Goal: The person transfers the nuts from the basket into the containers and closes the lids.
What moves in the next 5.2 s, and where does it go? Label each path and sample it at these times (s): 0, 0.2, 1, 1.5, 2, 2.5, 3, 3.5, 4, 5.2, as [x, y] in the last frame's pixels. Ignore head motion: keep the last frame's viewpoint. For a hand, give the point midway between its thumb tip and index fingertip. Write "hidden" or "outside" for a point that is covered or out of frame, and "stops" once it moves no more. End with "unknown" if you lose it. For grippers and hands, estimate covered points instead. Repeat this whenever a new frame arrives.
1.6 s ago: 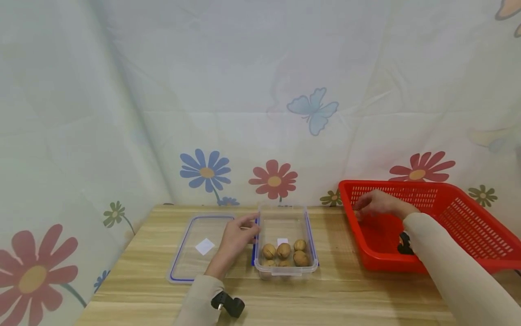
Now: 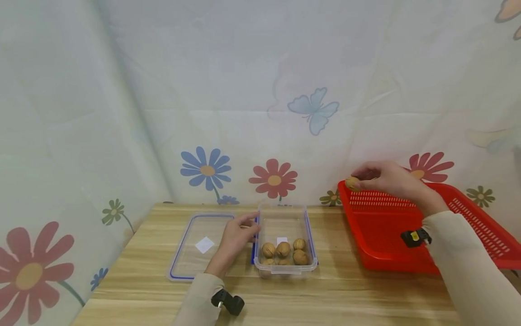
walnut: [352, 183] [343, 182] [313, 200] [294, 210] [282, 220] [273, 231] [270, 234] [271, 237] stops
right hand: [345, 183] [338, 182] [308, 199] [290, 208] [277, 216] [268, 227] [265, 231] [265, 233] [266, 236] [266, 223]

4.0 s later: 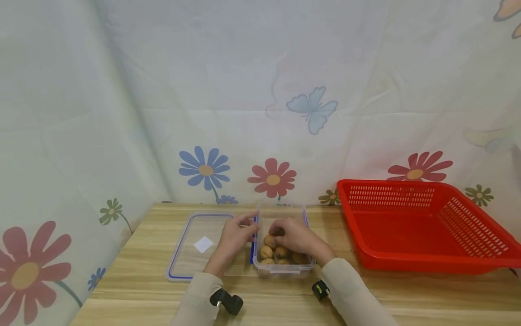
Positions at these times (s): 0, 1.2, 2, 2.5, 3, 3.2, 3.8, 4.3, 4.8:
clear plastic lid with blue seal: [202, 245] [202, 245] [202, 245] [202, 245] [202, 245] [202, 245] [199, 248] [189, 244] [192, 235]
left hand: [253, 218] [253, 218] [222, 211] [199, 214] [185, 220] [181, 223] [175, 233] [166, 228] [166, 218]
right hand: [265, 236] [265, 223] [240, 217] [224, 220] [218, 227] [218, 231] [219, 238] [213, 239] [218, 226]

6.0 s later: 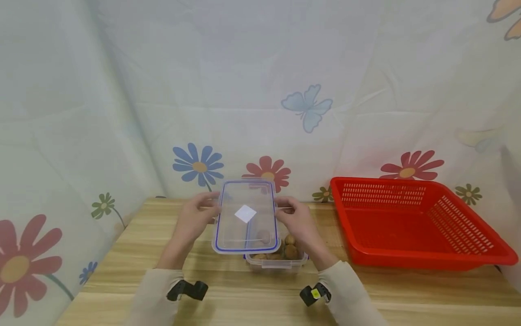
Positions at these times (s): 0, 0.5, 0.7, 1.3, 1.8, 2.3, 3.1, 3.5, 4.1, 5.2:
clear plastic lid with blue seal: [246, 216] [267, 214] [271, 212] [274, 203] [276, 189] [275, 193] [275, 208] [276, 215] [276, 221] [276, 226]
left hand: [215, 199] [237, 198] [241, 197] [242, 195] [244, 191] [246, 191] [247, 195] [248, 202] [250, 207] [250, 214]
right hand: [270, 205] [290, 204] [294, 202] [298, 197] [297, 195] [297, 194] [295, 195] [294, 202] [293, 209] [291, 213]

